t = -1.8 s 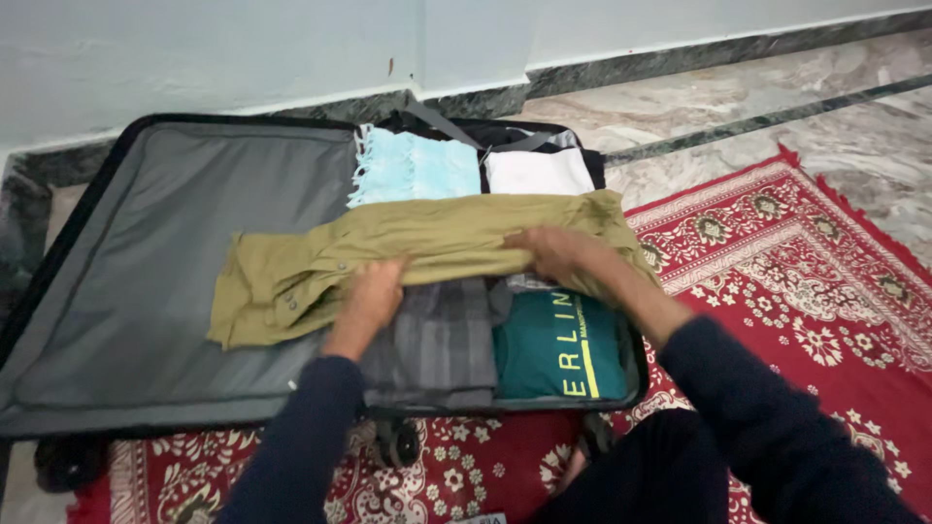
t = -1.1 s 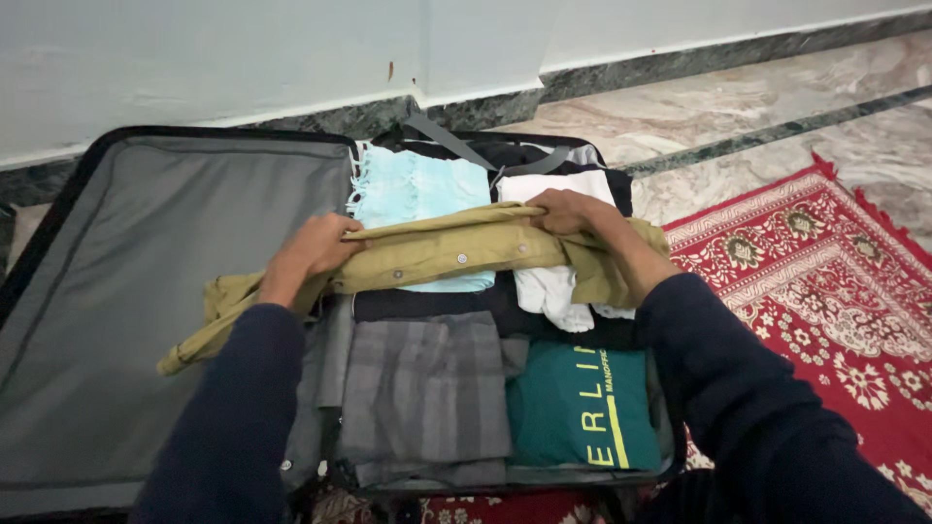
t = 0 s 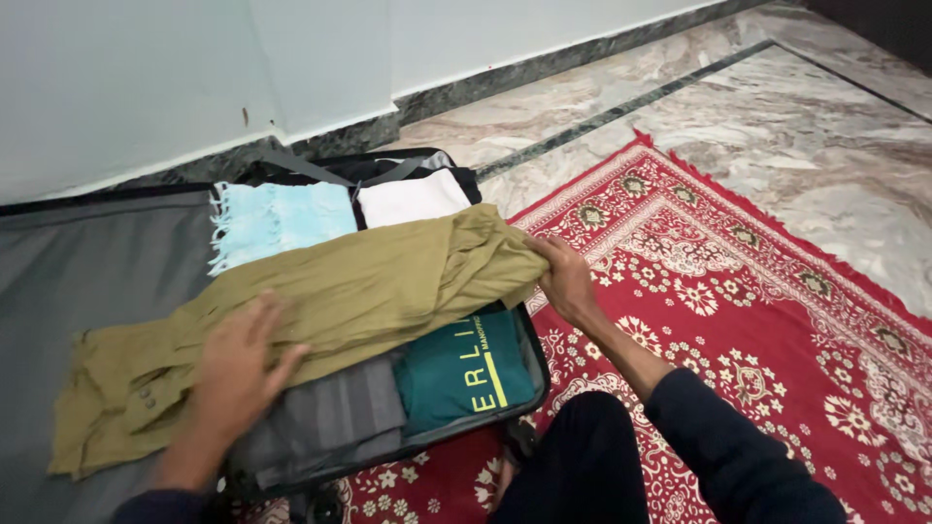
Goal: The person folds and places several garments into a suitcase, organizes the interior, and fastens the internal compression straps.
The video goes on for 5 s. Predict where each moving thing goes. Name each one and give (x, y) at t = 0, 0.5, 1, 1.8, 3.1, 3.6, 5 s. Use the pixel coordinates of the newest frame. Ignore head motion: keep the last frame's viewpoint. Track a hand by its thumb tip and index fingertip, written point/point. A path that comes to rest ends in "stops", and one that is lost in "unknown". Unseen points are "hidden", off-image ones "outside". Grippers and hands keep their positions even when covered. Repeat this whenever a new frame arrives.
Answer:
olive green button-up shirt: (317, 309) (326, 309) (314, 307) (327, 300) (298, 317) (305, 312) (317, 308)
left hand: (304, 353)/(281, 300) (497, 253)/(475, 237) (428, 299)/(425, 291) (440, 228)/(438, 231) (411, 245)/(416, 249) (431, 270)/(426, 282) (473, 269)/(439, 204)
right hand: (544, 264)/(525, 239) (547, 250)/(563, 225) (486, 227)/(497, 204) (491, 195)/(486, 177) (474, 219)/(474, 224) (487, 205)/(477, 212) (514, 219)/(495, 216)

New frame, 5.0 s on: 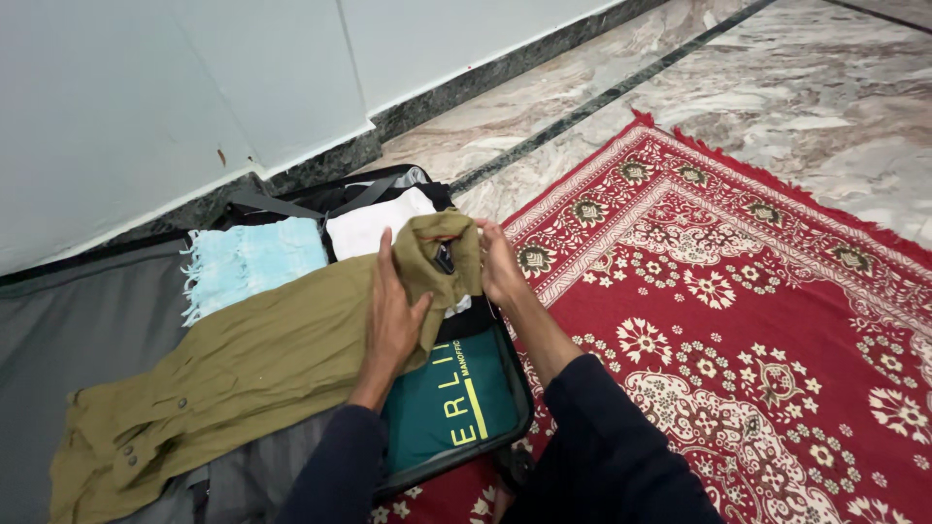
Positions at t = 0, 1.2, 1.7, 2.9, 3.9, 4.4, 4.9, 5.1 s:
left hand: (433, 294)/(384, 229) (413, 271)/(413, 257) (425, 277)/(419, 274) (425, 285)/(413, 285) stops
right hand: (490, 225)/(470, 224) (459, 280)/(440, 259) (446, 269)/(434, 264) (441, 266)/(438, 271) (444, 250)/(442, 246) (463, 278)/(441, 266) (447, 288)/(437, 274) (447, 289)/(440, 284)

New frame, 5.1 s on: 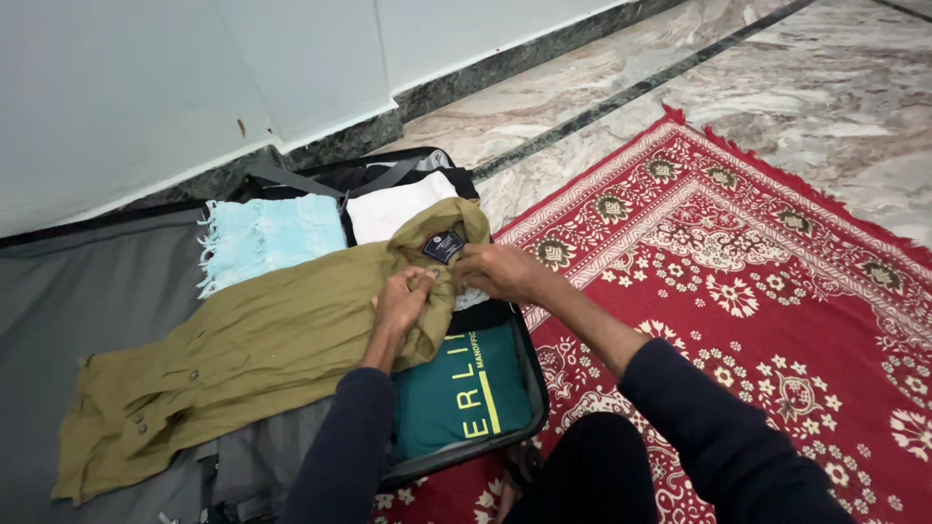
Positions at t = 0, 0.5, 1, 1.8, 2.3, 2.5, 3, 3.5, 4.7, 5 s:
left hand: (434, 275)/(426, 274) (438, 264)/(433, 264) (432, 273)/(433, 272) (439, 276)/(437, 273) (445, 281)/(436, 268) (439, 283)/(438, 272) (437, 283)/(434, 269) (442, 283)/(445, 282) stops
right hand: (465, 281)/(458, 275) (446, 274)/(444, 268) (441, 281)/(441, 272) (444, 279)/(443, 272) (442, 282)/(447, 275) (445, 284)/(445, 277) (447, 281)/(444, 277) stops

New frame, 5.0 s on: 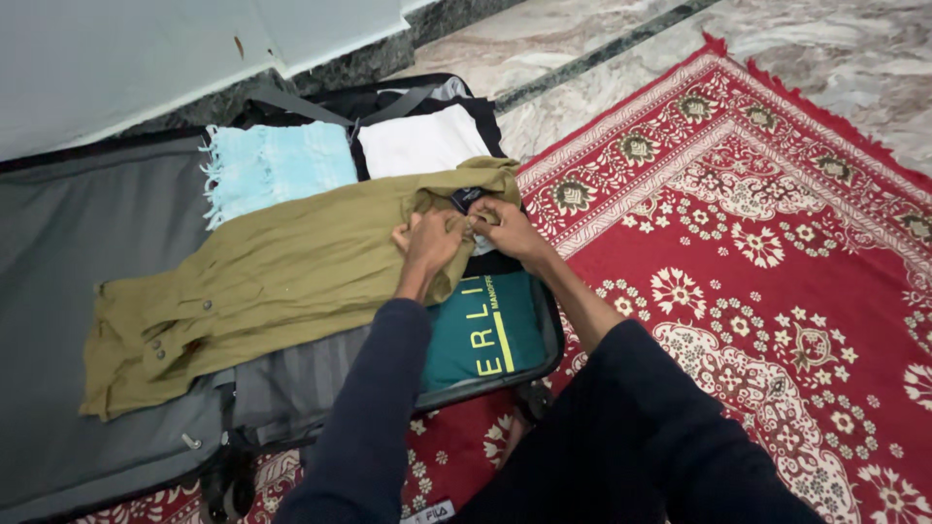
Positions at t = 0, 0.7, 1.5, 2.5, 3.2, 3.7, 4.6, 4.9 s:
left hand: (464, 223)/(459, 216) (484, 233)/(465, 225) (480, 230)/(470, 227) (473, 223)/(471, 224) (472, 227)/(472, 221) (437, 156)/(432, 175) (425, 174)/(427, 193) (431, 180)/(445, 192)
right hand: (470, 223)/(469, 220) (474, 226)/(471, 221) (483, 213)/(475, 223) (476, 235)/(480, 227) (476, 232)/(479, 241) (531, 150)/(523, 158) (515, 158)/(511, 158) (510, 153)/(503, 157)

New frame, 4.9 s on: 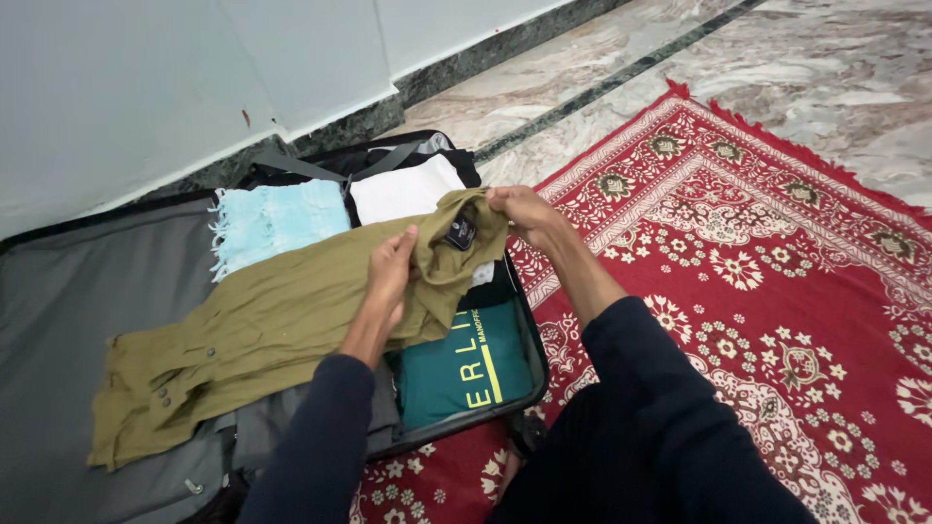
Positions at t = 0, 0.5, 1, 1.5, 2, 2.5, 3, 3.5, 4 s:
olive green button-up shirt: (299, 309) (301, 311) (315, 306) (320, 305) (323, 313) (296, 313) (215, 237) (262, 268) (266, 312)
left hand: (412, 231)/(427, 241) (441, 256)/(423, 238) (495, 331)/(453, 263) (469, 330)/(425, 282) (134, 408)/(162, 383) (131, 360)/(149, 345) (32, 211)/(24, 239) (263, 312)/(241, 315) (284, 377)/(320, 366)
right hand: (487, 200)/(481, 204) (499, 178)/(491, 189) (507, 182)/(509, 190) (497, 208)/(506, 189) (353, 263)/(360, 231) (332, 287)/(348, 275) (262, 236)/(279, 241) (322, 263)/(331, 272) (335, 325)/(341, 327)

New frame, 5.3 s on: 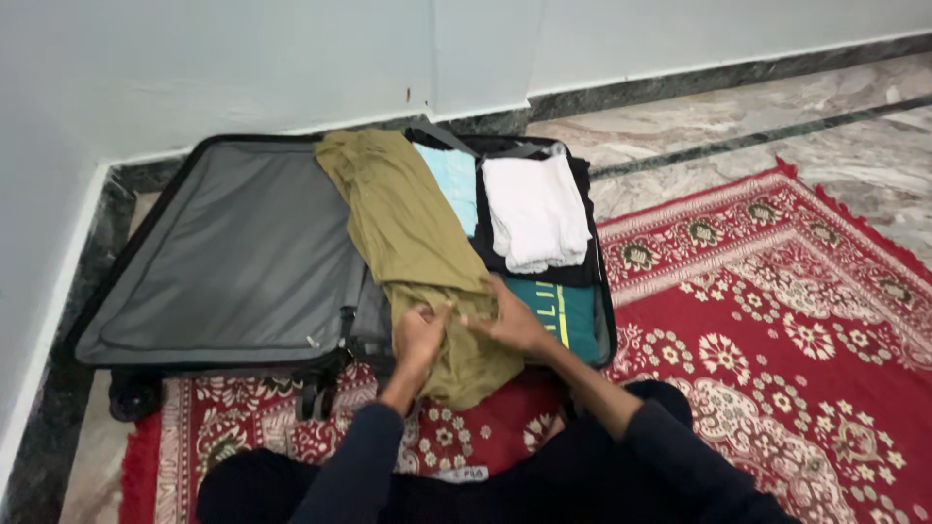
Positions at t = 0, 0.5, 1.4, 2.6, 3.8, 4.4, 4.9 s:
left hand: (444, 302)/(431, 313) (431, 294)/(435, 303) (425, 298)/(430, 299) (434, 304)/(431, 307) (429, 316)/(409, 284) (409, 377)/(437, 333) (423, 350)/(416, 339)
right hand: (466, 315)/(484, 276) (465, 298)/(471, 309) (468, 275)/(463, 293) (459, 306)/(475, 294) (478, 304)/(470, 272) (494, 350)/(461, 305) (491, 343)/(462, 296)

